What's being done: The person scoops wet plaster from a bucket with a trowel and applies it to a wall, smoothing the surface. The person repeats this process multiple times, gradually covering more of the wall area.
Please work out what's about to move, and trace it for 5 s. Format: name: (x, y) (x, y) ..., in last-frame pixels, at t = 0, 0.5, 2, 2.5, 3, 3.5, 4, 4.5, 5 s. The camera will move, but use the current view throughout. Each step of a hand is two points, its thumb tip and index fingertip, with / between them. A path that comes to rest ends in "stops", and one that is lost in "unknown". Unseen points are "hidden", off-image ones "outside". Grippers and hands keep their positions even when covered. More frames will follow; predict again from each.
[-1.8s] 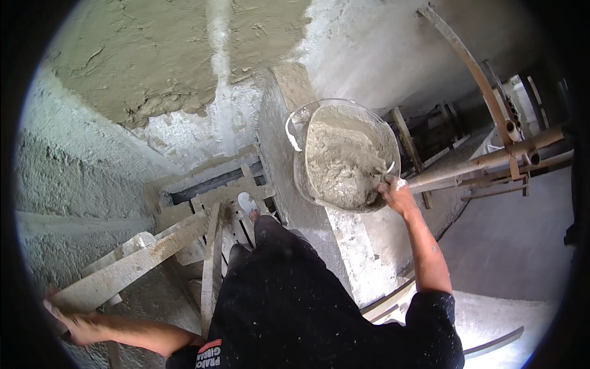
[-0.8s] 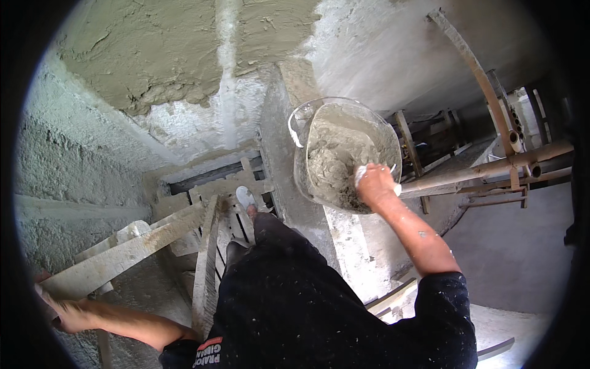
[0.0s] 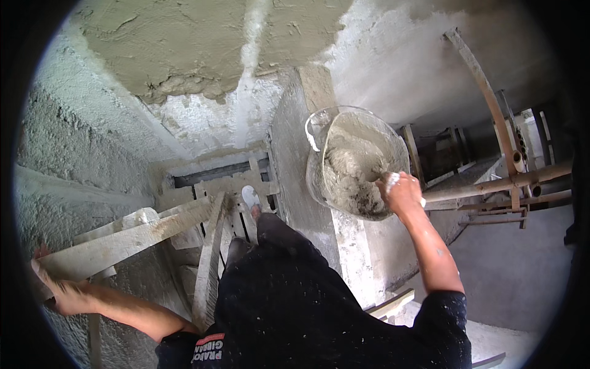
plastering trowel: (378, 175) (366, 169) (366, 158) (376, 154) (362, 161) (368, 168) (367, 155) (389, 170) (372, 166)
right hand: (378, 184)/(388, 183) (366, 176)/(374, 173) (373, 162)/(379, 161) (383, 156)/(387, 156) (371, 168)/(376, 167) (363, 171)/(376, 170) (370, 161)/(380, 159) (388, 173)/(397, 173) (371, 171)/(381, 169)

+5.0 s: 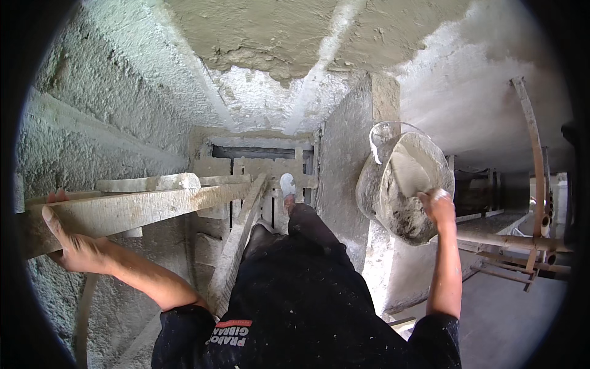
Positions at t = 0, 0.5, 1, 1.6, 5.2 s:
plastering trowel: (419, 191) (424, 192) (412, 188) (423, 188) (302, 69)
right hand: (418, 195)/(427, 196) (431, 201)/(432, 201) (411, 199)/(410, 211) (426, 205)/(423, 214) (309, 78)/(317, 73)

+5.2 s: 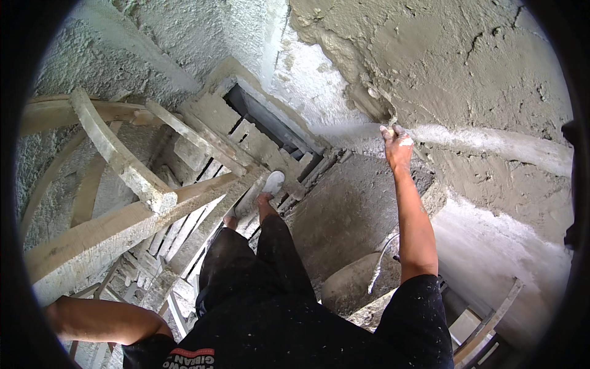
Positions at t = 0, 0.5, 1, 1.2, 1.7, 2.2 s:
plastering trowel: (383, 111) (479, 163) (378, 324) (378, 320) (375, 289) (375, 308)
right hand: (382, 128)/(393, 128) (468, 198)/(467, 197) (375, 329)/(381, 328) (369, 324)/(375, 323) (367, 292)/(371, 293) (366, 324)/(366, 320)

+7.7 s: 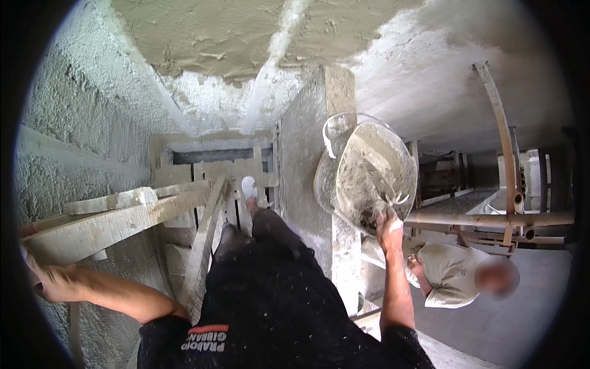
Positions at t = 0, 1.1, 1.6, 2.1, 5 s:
plastering trowel: (383, 197) (377, 164) (371, 200) (373, 186) (199, 59)
right hand: (381, 212)/(388, 208) (388, 174)/(389, 173) (362, 208)/(370, 207) (376, 209)/(377, 215) (207, 73)/(213, 73)

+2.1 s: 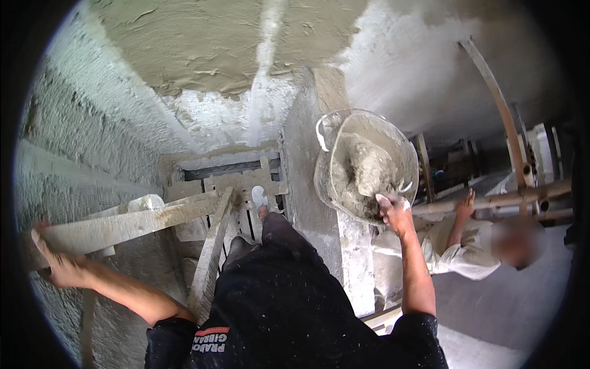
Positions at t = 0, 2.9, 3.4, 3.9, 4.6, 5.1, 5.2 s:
plastering trowel: (372, 176) (195, 77) (184, 93) (180, 64) (454, 142) (381, 185) (384, 185)
right hand: (378, 198)/(381, 205) (203, 89)/(209, 89) (192, 99)/(199, 97) (192, 73)/(198, 75) (414, 179)/(415, 175) (374, 199)/(383, 192) (378, 192)/(386, 183)

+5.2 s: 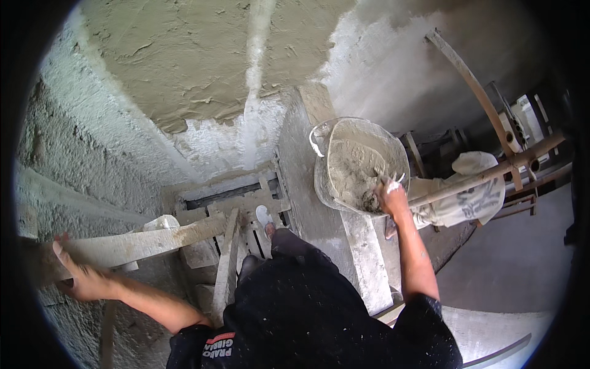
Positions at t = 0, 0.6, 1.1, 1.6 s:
plastering trowel: (379, 180) (354, 178) (366, 166) (371, 165)
right hand: (375, 187)/(381, 178) (354, 196)/(353, 194) (366, 183)/(367, 191) (378, 183)/(382, 191)

